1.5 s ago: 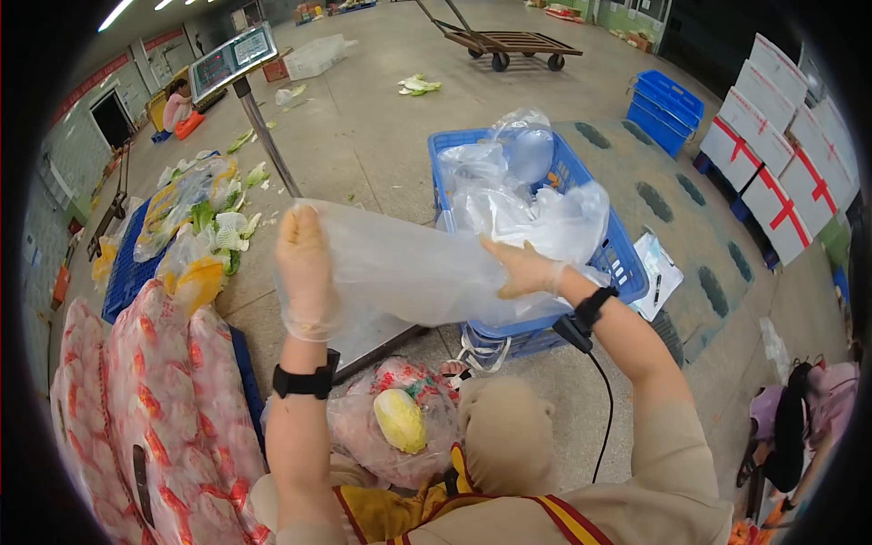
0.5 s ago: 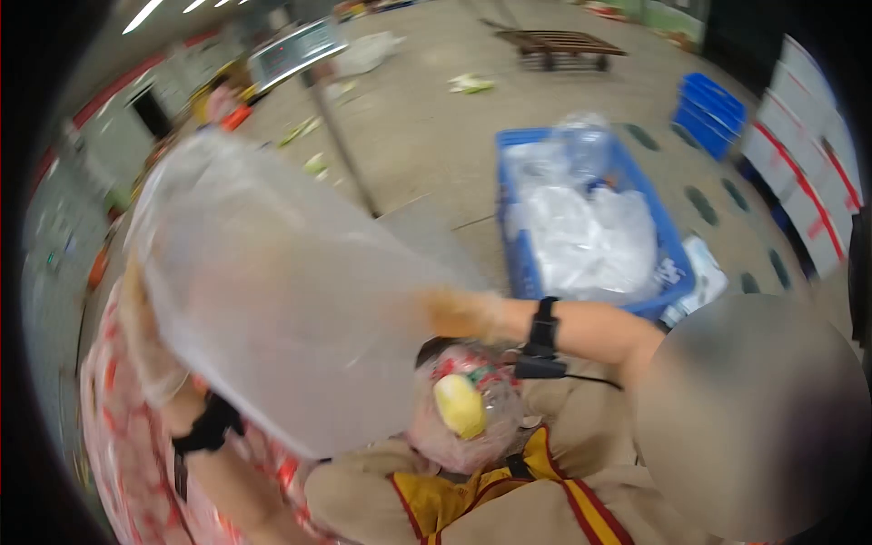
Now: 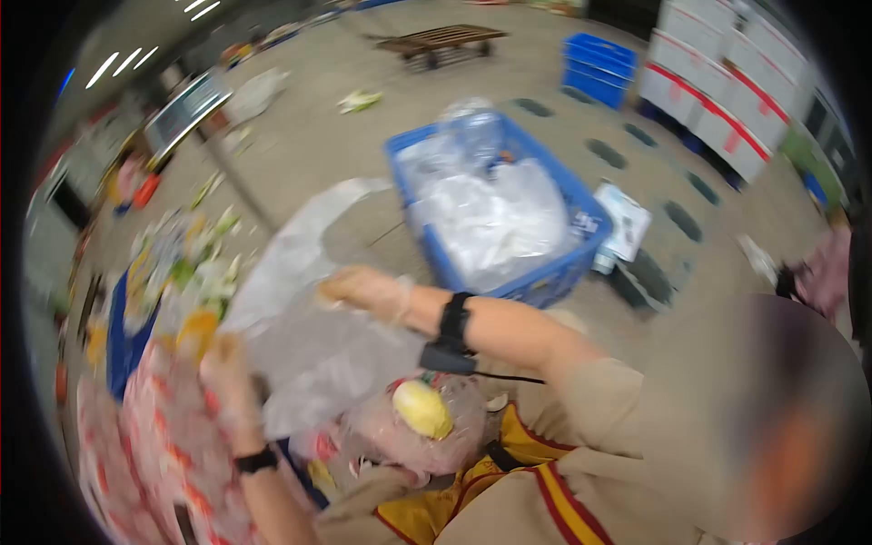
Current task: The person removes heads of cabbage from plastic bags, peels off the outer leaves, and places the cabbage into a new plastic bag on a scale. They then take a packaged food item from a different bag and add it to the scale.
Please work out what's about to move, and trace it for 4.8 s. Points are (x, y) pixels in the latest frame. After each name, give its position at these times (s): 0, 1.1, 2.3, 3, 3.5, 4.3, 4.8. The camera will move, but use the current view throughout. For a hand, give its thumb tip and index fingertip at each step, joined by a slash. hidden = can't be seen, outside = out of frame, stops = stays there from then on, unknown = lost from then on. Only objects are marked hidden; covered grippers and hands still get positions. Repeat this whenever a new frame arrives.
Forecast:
clear plastic bag: (320, 327) (328, 348) (289, 347) (312, 403) (299, 400) (309, 332) (325, 337)
yellow napa cabbage with loose leaf: (424, 409) (424, 409) (424, 409) (429, 401) (343, 393) (336, 354) (349, 352)
left hand: (236, 343)/(231, 335) (277, 348)/(286, 347) (176, 381)/(184, 375) (238, 381)/(235, 376) (265, 366)/(265, 359) (235, 299)/(236, 289) (259, 316)/(265, 311)
right hand: (322, 293)/(329, 307) (292, 322)/(303, 333) (324, 265)/(322, 255) (417, 390)/(418, 379) (343, 357)/(328, 373) (337, 332)/(330, 337) (346, 327)/(341, 336)

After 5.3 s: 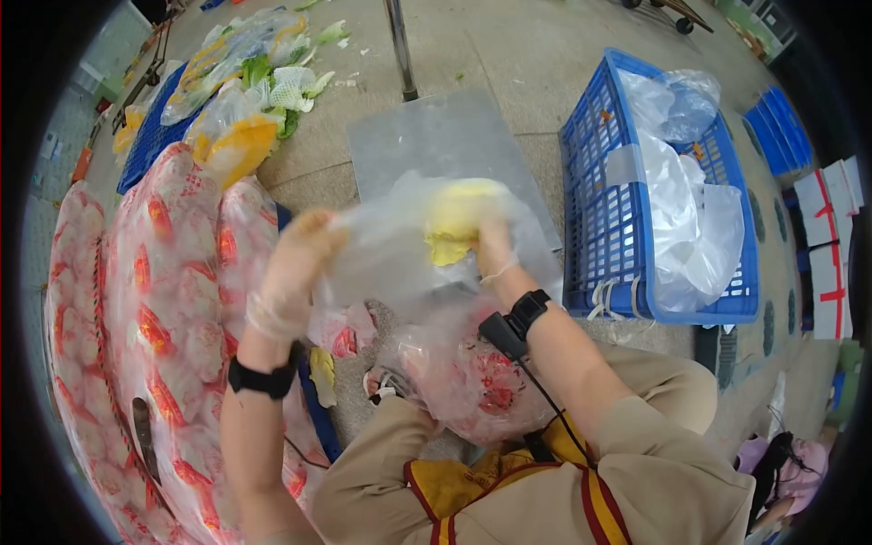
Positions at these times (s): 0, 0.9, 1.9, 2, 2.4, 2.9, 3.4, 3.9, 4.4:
yellow napa cabbage with loose leaf: (463, 215) (440, 223) stops
large printed plastic cabbage sack: (470, 379) (483, 370) (481, 365) (481, 364) (475, 364) (476, 369) (478, 364) (474, 361) (471, 364)
left hand: (344, 233)/(347, 223) (452, 377)/(448, 366) (439, 341)/(437, 334) (439, 328)/(433, 325) (430, 306)/(431, 302) (446, 320)/(442, 309) (471, 367)/(469, 358) (453, 326)/(440, 314) (440, 325)/(435, 311)
right hand: (477, 205)/(470, 200) (526, 347)/(527, 343) (500, 290)/(493, 277) (492, 311)/(485, 300) (455, 345)/(449, 336) (463, 360)/(462, 360) (500, 299)/(482, 283) (457, 330)/(454, 324) (471, 331)/(469, 326)

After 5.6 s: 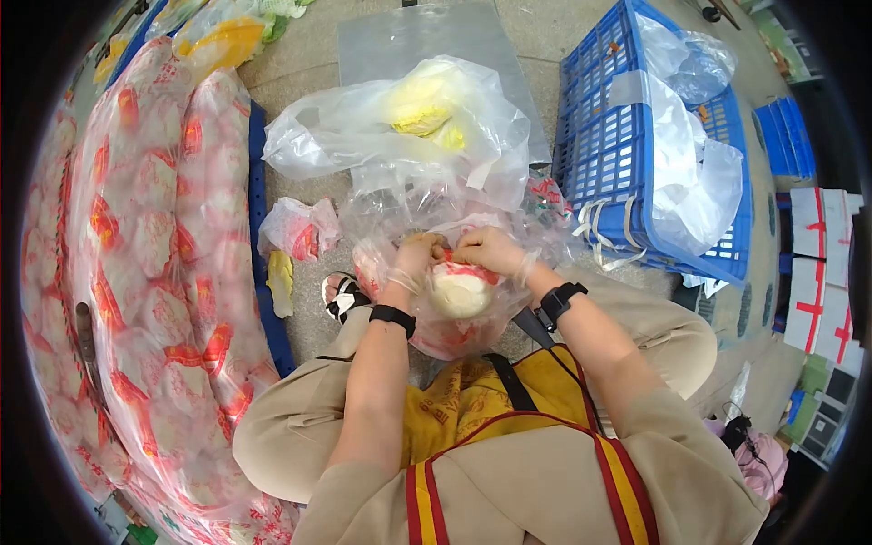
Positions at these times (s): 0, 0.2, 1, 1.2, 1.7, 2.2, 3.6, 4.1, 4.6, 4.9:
clear plastic bag: (406, 129) (406, 129) (406, 129) (406, 129) (406, 129) (406, 129) (355, 117) (377, 143) (400, 113) (371, 102)
yellow napa cabbage: (462, 287) (483, 286) (471, 268) (477, 257) (499, 254) (605, 185) (455, 142) (439, 121) (400, 156) (518, 95)
red-printed cabbage wrapper: (463, 270) (475, 256) (469, 242) (460, 236) (458, 219) (471, 248) (452, 253) stops
left hand: (433, 234)/(442, 239) (453, 231)/(463, 239) (464, 242)/(465, 241) (454, 241)/(450, 241) (446, 241)/(439, 235) (446, 285)/(435, 243) (260, 141)/(274, 137) (331, 215)/(330, 217) (281, 54)/(312, 49) (239, 15)/(279, 13)
right hand: (456, 263)/(455, 260) (485, 238)/(489, 238) (467, 279)/(469, 240) (467, 278)/(489, 231) (519, 259)/(541, 213) (655, 206)/(602, 183) (505, 108)/(445, 103) (483, 90)/(427, 89) (448, 128)/(403, 129) (540, 84)/(503, 64)

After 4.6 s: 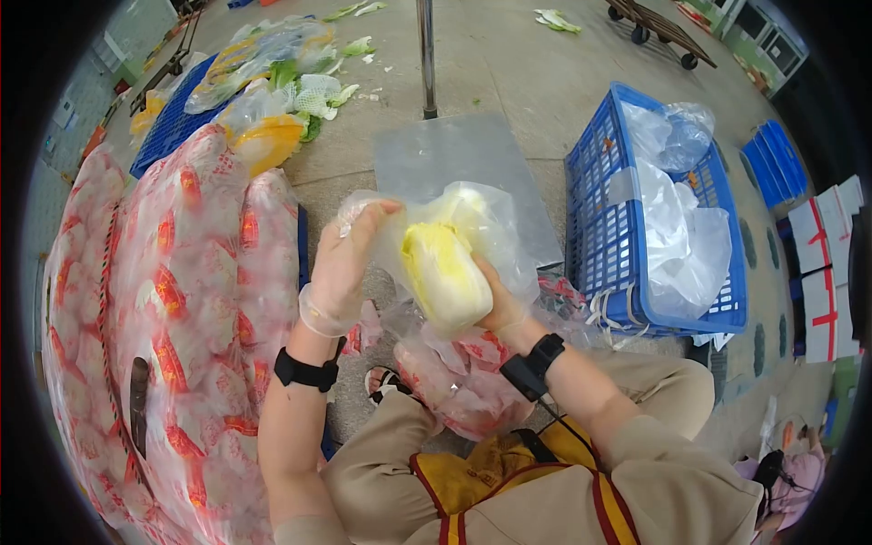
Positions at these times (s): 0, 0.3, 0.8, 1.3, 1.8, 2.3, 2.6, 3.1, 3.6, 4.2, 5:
clear plastic bag: (443, 238) (422, 231) (464, 249) (435, 257) (421, 250) (446, 178) (472, 184) (492, 202) stops
yellow napa cabbage with loose leaf: (462, 211) (462, 211) (462, 211) (462, 211) (462, 211) (414, 195) (448, 184) (442, 198) stops
yellow napa cabbage: (446, 275) (533, 222) (470, 274) (441, 229) (434, 254) (464, 227) (498, 211) (495, 218) stops
large printed plastic cabbage sack: (466, 371) (466, 371) (466, 371) (466, 371) (466, 371) (466, 371) (466, 371) (466, 371) (494, 362) (493, 353) (494, 377)
red-printed cabbage wrapper: (474, 352) (474, 352) (474, 352) (474, 352) (474, 352) (474, 352) (474, 352) (474, 352) (474, 352) (497, 360) (506, 363)
left hand: (367, 203)/(386, 197) (339, 169)/(364, 167) (402, 261)/(409, 224) (390, 306)/(412, 300) (353, 198)/(360, 182) (287, 102)/(304, 96) (358, 149)/(372, 148) (317, 187)/(310, 192) (452, 368)/(442, 366) (488, 356)/(484, 347) (458, 320)/(475, 322)
right hand: (482, 252)/(445, 251) (549, 208)/(520, 194) (491, 252)/(459, 246) (457, 226)/(448, 216) (470, 242)/(494, 196) (576, 78)/(561, 76) (583, 105)/(571, 105) (602, 251)/(593, 238) (522, 365)/(515, 357) (484, 355)/(482, 351) (510, 324)/(497, 331)

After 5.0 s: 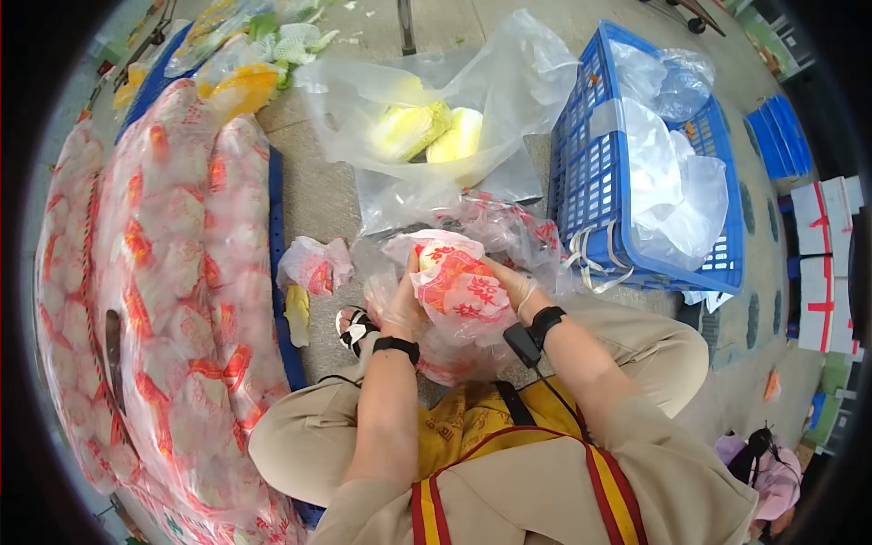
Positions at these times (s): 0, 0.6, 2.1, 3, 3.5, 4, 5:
yellow napa cabbage: (447, 275) (430, 272) (352, 280) (397, 268) (405, 280) (369, 266) hidden
red-printed cabbage wrapper: (467, 297) (464, 340) (442, 267) (499, 364) stops
red-printed cabbage wrapper: (439, 264) (425, 260) (351, 279) (389, 284) (396, 298) (387, 265) (438, 302)
left hand: (421, 252)/(441, 255) (398, 248)/(421, 241) (339, 256)/(358, 229) (341, 231)/(387, 214) (353, 235)/(400, 218) (331, 253)/(373, 222) unknown
right hand: (477, 257)/(464, 265) (455, 267)/(452, 254) (475, 310)/(470, 284) (431, 252)/(424, 237) (439, 304)/(451, 288) (497, 242)/(496, 222) (425, 173)/(410, 174)

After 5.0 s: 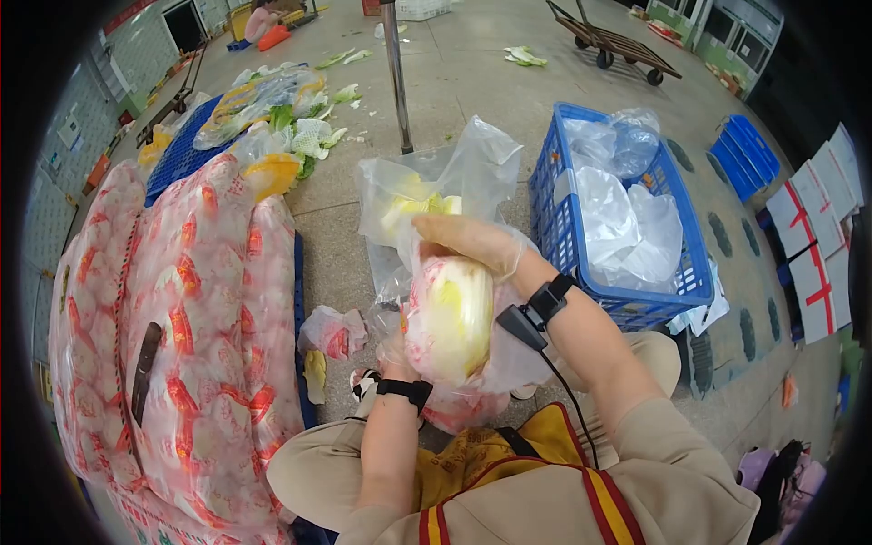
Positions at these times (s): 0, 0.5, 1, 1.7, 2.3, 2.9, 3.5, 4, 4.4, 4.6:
yellow napa cabbage: hidden hidden (432, 282) (468, 268) (490, 273) (535, 241) (457, 256) (460, 285) (454, 264) (456, 271)
red-printed cabbage wrapper: (436, 311) (395, 311) (414, 295) (454, 264) (480, 284) (482, 358) stops
right hand: (424, 231)/(415, 236) (464, 310)/(451, 301) (443, 305)/(459, 268) (476, 304)/(466, 262) (526, 279)/(504, 272) (564, 274)/(542, 222) (483, 270)/(485, 218) (489, 241)/(481, 226) (492, 224)/(501, 188) (486, 249)/(481, 222)

